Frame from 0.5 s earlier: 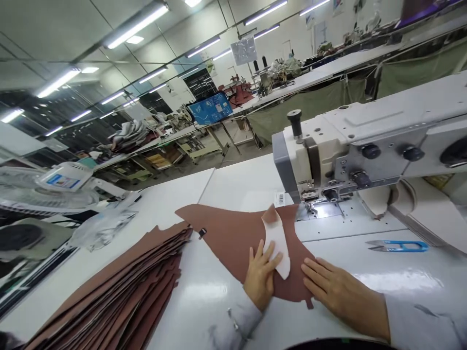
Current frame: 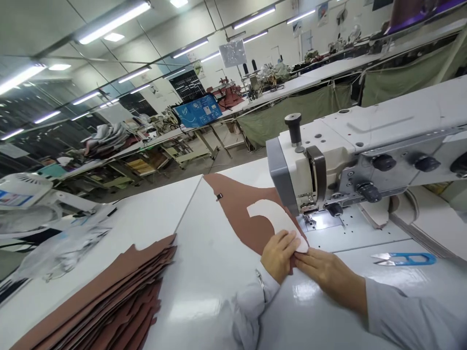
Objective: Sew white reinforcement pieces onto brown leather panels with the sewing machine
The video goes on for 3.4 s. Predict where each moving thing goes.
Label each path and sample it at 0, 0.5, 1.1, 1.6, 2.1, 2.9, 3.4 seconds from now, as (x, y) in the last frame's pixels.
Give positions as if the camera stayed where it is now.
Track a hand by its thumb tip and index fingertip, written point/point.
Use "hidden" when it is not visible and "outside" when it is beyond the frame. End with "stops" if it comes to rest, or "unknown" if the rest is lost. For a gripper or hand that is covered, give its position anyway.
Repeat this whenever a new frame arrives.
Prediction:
brown leather panel: (247, 214) (250, 211) (249, 210) (255, 204) (254, 203) (257, 199) (258, 199)
curved white reinforcement piece: (279, 217) (285, 217) (286, 215) (292, 214) (291, 216) hidden hidden
left hand: (290, 247)/(299, 239) (293, 250)/(304, 245) (299, 244)/(309, 245) (305, 236)/(314, 236) (305, 234)/(314, 235) (309, 229)/(312, 235) (315, 233)/(311, 238)
right hand: (305, 267)/(294, 264) (306, 264)/(296, 266) (309, 263)/(301, 266) (310, 252)/(306, 256) (310, 250)/(305, 254) (309, 266)/(297, 248) (306, 269)/(295, 252)

